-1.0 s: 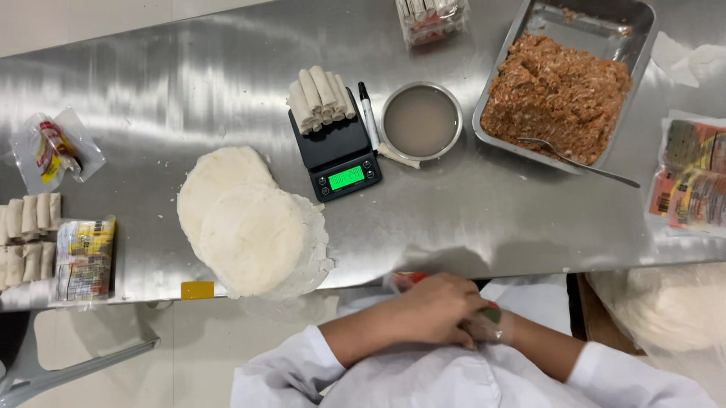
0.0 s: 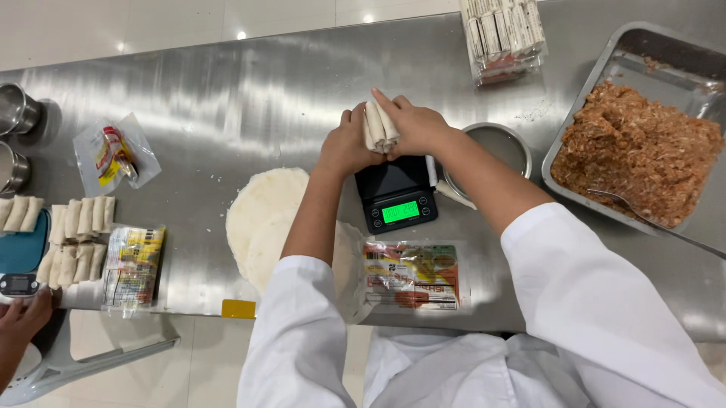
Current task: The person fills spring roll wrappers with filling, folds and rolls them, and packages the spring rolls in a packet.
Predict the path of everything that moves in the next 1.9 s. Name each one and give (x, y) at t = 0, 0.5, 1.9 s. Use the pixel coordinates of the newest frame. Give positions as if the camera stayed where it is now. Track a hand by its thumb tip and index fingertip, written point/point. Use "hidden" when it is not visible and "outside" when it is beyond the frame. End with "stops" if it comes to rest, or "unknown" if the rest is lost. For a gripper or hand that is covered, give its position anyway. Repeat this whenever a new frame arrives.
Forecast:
bunch of spring rolls: (380, 125) (417, 182) (549, 250)
left hand: (392, 160)/(366, 103) (416, 211)/(402, 155) (497, 269)/(497, 241)
right hand: (390, 159)/(374, 89) (423, 209)/(409, 146) (531, 285)/(537, 256)

